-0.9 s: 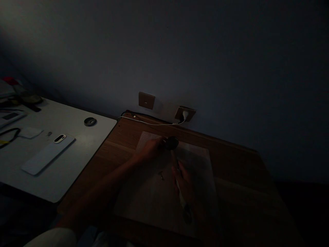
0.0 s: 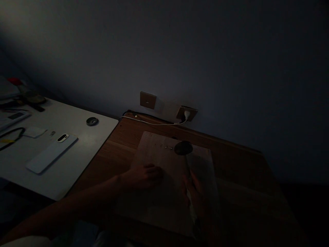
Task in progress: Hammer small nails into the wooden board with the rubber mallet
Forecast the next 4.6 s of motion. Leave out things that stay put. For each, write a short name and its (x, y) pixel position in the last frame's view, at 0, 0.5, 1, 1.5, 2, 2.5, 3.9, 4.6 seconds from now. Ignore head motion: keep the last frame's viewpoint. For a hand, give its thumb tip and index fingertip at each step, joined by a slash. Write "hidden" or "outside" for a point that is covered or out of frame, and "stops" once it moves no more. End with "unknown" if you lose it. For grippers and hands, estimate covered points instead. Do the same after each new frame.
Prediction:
rubber mallet with black head and white handle: (188, 172) (187, 172) (187, 173) (179, 168) (174, 163) (175, 164) (182, 170) (178, 168)
small metal nail: (162, 174) (161, 159) (161, 143) (163, 143) (162, 142) (162, 143) (162, 146) hidden
small metal nail: (162, 176) (162, 176) (162, 176) (162, 176) (162, 176) (162, 176) (162, 168) (156, 143)
left hand: (157, 182)/(161, 181) (159, 161)/(162, 162) (158, 145)/(161, 144) (160, 145)/(162, 146) (158, 145)/(164, 139) (158, 146)/(163, 139) (159, 168)/(161, 171) (154, 145)/(157, 145)

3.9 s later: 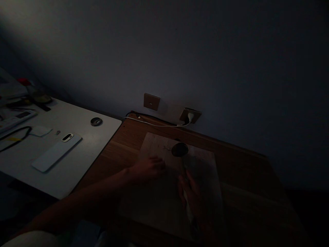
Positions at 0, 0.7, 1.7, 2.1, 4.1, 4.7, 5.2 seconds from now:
rubber mallet with black head and white handle: (185, 173) (181, 170) (171, 165) (188, 179) (175, 180) stops
square pale wooden board: (173, 183) (173, 183) (173, 183) (173, 183) (259, 205) (186, 178) (169, 174)
small metal nail: (165, 170) (160, 144) (157, 144) (158, 143) hidden hidden hidden
left hand: (162, 170)/(164, 173) (157, 146)/(160, 146) (157, 147)/(161, 139) (157, 147)/(161, 139) (221, 229)/(229, 216) (139, 185)/(152, 179) (144, 154)/(149, 151)
right hand: (178, 175)/(177, 172) (175, 171)/(173, 167) (165, 165)/(162, 163) (182, 178)/(179, 178) outside (243, 231)/(232, 213) (207, 165)/(205, 167)

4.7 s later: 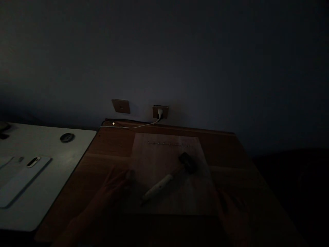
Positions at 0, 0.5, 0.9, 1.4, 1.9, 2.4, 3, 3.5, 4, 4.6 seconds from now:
square pale wooden board: (169, 172) (152, 172) stops
left hand: (123, 191)/(135, 182) (123, 159)/(129, 155) (132, 145)/(138, 144) (131, 137)/(134, 140) (136, 145)/(138, 148) (136, 136)/(136, 141) (143, 144)/(145, 146) (138, 134)/(139, 141) (146, 147)/(149, 148) (152, 143)/(156, 146)
right hand: (223, 204)/(213, 191) (185, 154)/(184, 156) (173, 145)/(171, 147) (175, 135)/(177, 142) (165, 146)/(167, 147) (169, 136)/(171, 143) (160, 145)/(160, 146) (171, 128)/(174, 136) (155, 143)/(156, 146) (143, 139)/(144, 142)

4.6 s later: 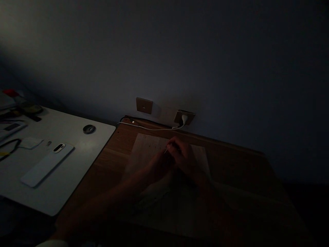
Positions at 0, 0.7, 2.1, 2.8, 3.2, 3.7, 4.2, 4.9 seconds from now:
rubber mallet with black head and white handle: (169, 187) (169, 187) (169, 187) (172, 186) (151, 179) (130, 172) (164, 185) (188, 196)
square pale wooden board: (167, 180) (167, 180) (167, 180) (168, 180) (149, 176) (132, 172) (161, 181) (181, 191)
bunch of small metal nails: (168, 150) (164, 169) (168, 161) (164, 168) stops
left hand: (172, 150)/(176, 154) (165, 161)/(162, 166) (171, 158)/(169, 161) (128, 174)/(129, 167) (110, 164)/(110, 168) (93, 156)/(95, 155) (122, 170)/(123, 172) (157, 178)/(164, 174)
right hand: (168, 146)/(167, 149) (191, 162)/(184, 165) (201, 189)/(198, 190) (209, 192)/(211, 188) (188, 190)/(191, 184) (168, 186)/(170, 179) (204, 190)/(206, 187) (184, 197)/(181, 192)

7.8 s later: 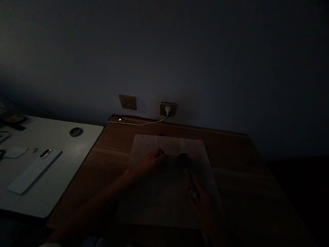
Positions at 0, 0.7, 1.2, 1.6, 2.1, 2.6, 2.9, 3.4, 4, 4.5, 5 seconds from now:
rubber mallet with black head and white handle: (192, 183) (199, 184) (202, 188) (205, 188) (203, 189) (206, 182) (207, 182) (206, 176) (204, 169) (203, 169) (204, 174)
left hand: (163, 166)/(167, 161) (153, 159)/(159, 155) (155, 154)/(158, 155) (186, 149)/(189, 151) (189, 149)/(193, 148) (189, 151)/(193, 150) (189, 150)/(194, 148) (191, 152)/(195, 146) (191, 152)/(194, 144) (190, 152)/(194, 145) (180, 156)/(187, 151)
right hand: (187, 187)/(188, 176) (193, 190)/(195, 180) (198, 191)/(198, 181) (199, 191)/(201, 182) (199, 192)/(201, 181) (201, 179)/(203, 171) (205, 180)/(205, 171) unknown

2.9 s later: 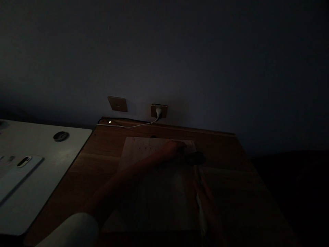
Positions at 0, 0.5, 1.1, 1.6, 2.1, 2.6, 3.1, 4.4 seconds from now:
rubber mallet with black head and white handle: (198, 182) (197, 176) (195, 169) (194, 169) (195, 174) (196, 180) (196, 181) hidden
left hand: (181, 151)/(186, 148) (183, 153)/(187, 146) (182, 153)/(186, 145) (182, 153)/(186, 146) (172, 158)/(179, 152) (168, 163)/(169, 166) (174, 150)/(179, 149) (173, 150)/(178, 142)

